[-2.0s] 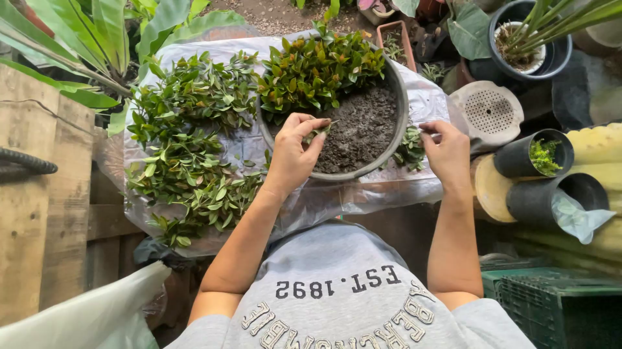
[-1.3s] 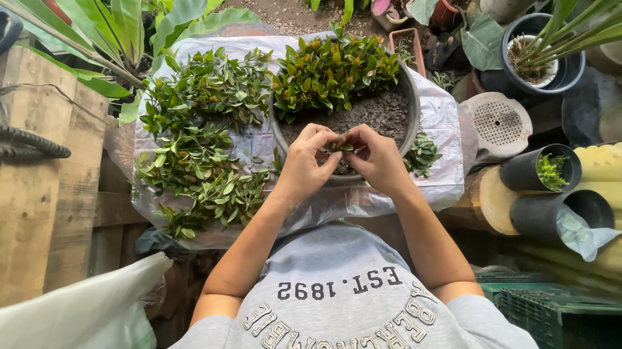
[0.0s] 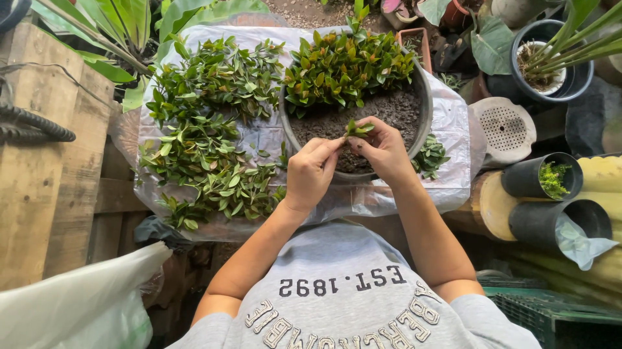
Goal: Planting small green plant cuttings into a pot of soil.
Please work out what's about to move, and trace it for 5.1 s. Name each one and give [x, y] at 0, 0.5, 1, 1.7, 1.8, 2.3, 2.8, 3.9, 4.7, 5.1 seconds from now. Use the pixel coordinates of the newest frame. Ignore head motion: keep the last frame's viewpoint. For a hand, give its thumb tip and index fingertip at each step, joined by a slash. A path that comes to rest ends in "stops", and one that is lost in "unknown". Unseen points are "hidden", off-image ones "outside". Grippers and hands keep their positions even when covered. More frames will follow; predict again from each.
small green leafy cutting: [356, 131] [338, 101] [335, 100] [333, 99] [334, 99] hidden hidden hidden hidden hidden
left hand: [337, 150]/[341, 137] [309, 125]/[312, 108] [318, 128]/[320, 122] [319, 127]/[319, 122] [318, 126]/[320, 120] [324, 99]/[323, 97] [331, 110]/[335, 105] [320, 98]/[325, 97] [328, 129]/[320, 126] [331, 130]/[324, 125]
right hand: [352, 141]/[351, 128] [339, 105]/[339, 96] [340, 102]/[336, 96] [337, 103]/[335, 96] [337, 103]/[336, 96] [337, 106]/[340, 91] [346, 121]/[340, 116] [338, 120]/[332, 114] stops

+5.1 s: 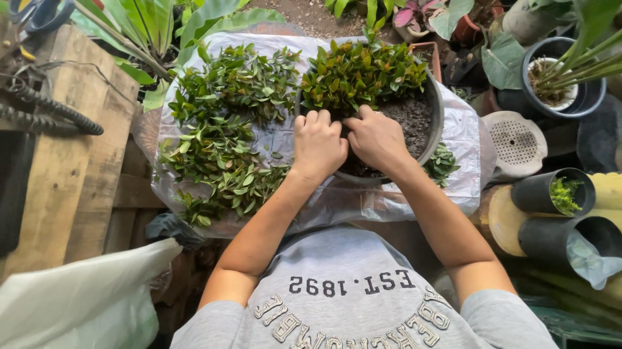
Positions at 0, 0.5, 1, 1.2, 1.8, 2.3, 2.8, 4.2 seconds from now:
small green leafy cutting: hidden hidden hidden [262, 102] [329, 118] [357, 125] [349, 97] [342, 98]
left hand: [343, 138]/[335, 134] [265, 91]/[262, 88] [264, 86]/[261, 84] [262, 105]/[261, 101] [326, 113]/[330, 103] [360, 152]/[362, 110] [349, 109]/[348, 103] [343, 104]/[344, 103]
right hand: [351, 131]/[345, 123] [354, 134]/[351, 125] [352, 136]/[346, 127] [348, 138]/[341, 128] [339, 123]/[344, 104] [369, 105]/[371, 100] [360, 113]/[359, 104] [361, 131]/[364, 125]

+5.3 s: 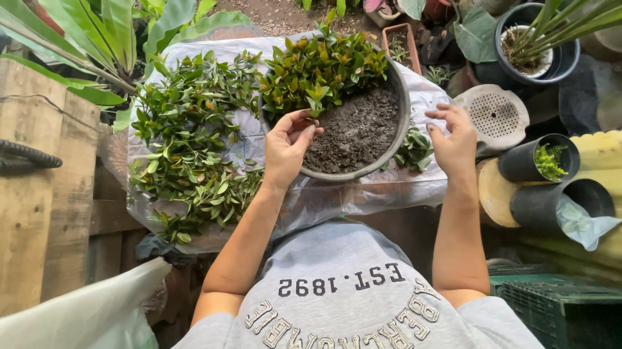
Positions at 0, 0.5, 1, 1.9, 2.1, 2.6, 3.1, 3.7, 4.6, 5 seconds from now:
small green leafy cutting: [316, 104] [350, 121] [365, 87] [338, 83] [338, 83] [337, 84] [332, 90] [331, 93] hidden hidden
left hand: [311, 127]/[311, 113] [337, 142]/[339, 134] [333, 133]/[338, 113] [318, 125]/[321, 101] [317, 125]/[321, 101] [318, 126]/[322, 101] [317, 126]/[322, 103] [318, 126]/[320, 108] [328, 127]/[323, 122] [329, 127]/[324, 122]
right hand: [431, 125]/[430, 110] [349, 134]/[348, 119] [364, 93]/[366, 90] [340, 90]/[341, 81] [340, 91]/[341, 80] [341, 90]/[342, 81] [338, 95]/[337, 88] [338, 98]/[338, 92] [347, 112]/[349, 111] [345, 113]/[347, 111]

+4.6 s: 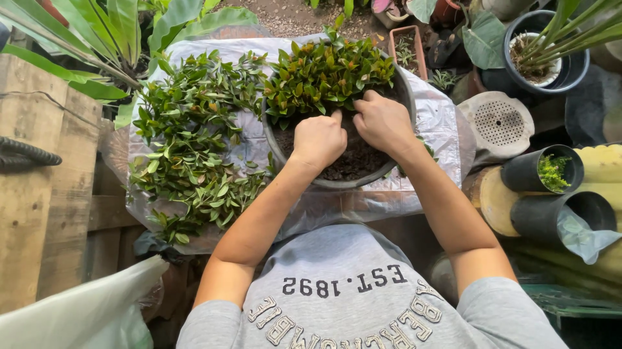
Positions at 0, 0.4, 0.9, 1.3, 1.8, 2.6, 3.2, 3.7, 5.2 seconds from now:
small green leafy cutting: hidden hidden hidden hidden hidden hidden hidden [298, 131] [313, 127]
left hand: [339, 128]/[334, 124] [340, 128]/[335, 124] [340, 129]/[335, 126] [340, 128]/[337, 125] [343, 129]/[337, 126] [282, 122]/[284, 120] [228, 109]/[225, 109] [288, 136]/[285, 131] [326, 139]/[324, 138]
right hand: [358, 114]/[360, 113] [357, 116]/[359, 114] [358, 116]/[358, 114] [356, 115]/[360, 114] [358, 116]/[358, 111] [363, 127]/[359, 120] [350, 135]/[346, 126] [325, 141]/[324, 135] [338, 132]/[339, 130]

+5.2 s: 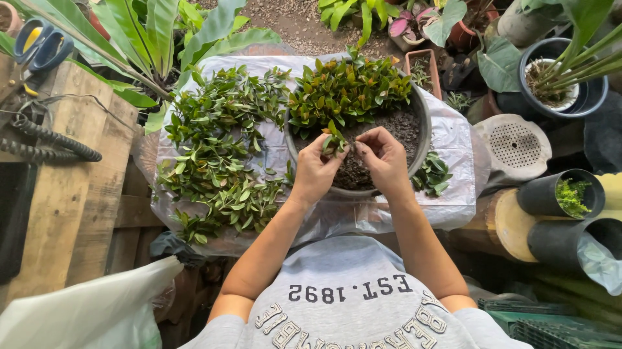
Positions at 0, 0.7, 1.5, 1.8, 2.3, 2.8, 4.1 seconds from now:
small green leafy cutting: [334, 139] [318, 128] [333, 131] [347, 131] [334, 110] [362, 119] [383, 109]
left hand: [346, 151]/[344, 149] [326, 130]/[325, 133] [344, 134]/[342, 132] [360, 135]/[357, 135] [348, 113]/[346, 113] [362, 137]/[353, 123] [350, 132]/[359, 114]
right hand: [358, 144]/[359, 143] [368, 141]/[368, 137] [355, 138]/[361, 138] [372, 143]/[378, 143] [449, 156]/[454, 150] [439, 164]/[439, 155] [379, 114]/[384, 111]

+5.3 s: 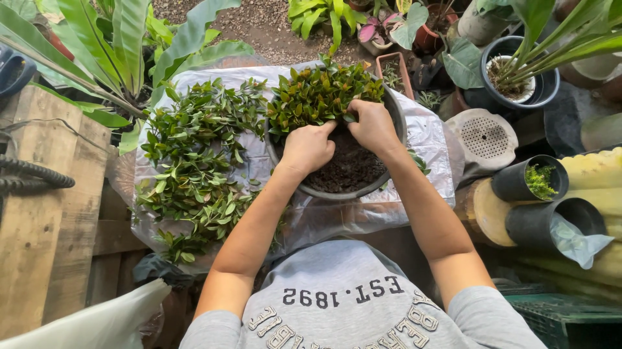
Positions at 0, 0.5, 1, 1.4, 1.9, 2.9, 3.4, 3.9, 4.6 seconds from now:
right hand: [351, 121]/[350, 110] [349, 125]/[354, 106] [351, 125]/[355, 120] [347, 124]/[350, 121] [347, 125]/[349, 121] [348, 124]/[350, 121] [347, 124]/[350, 122] [349, 123]/[350, 119] [354, 130]/[351, 127]

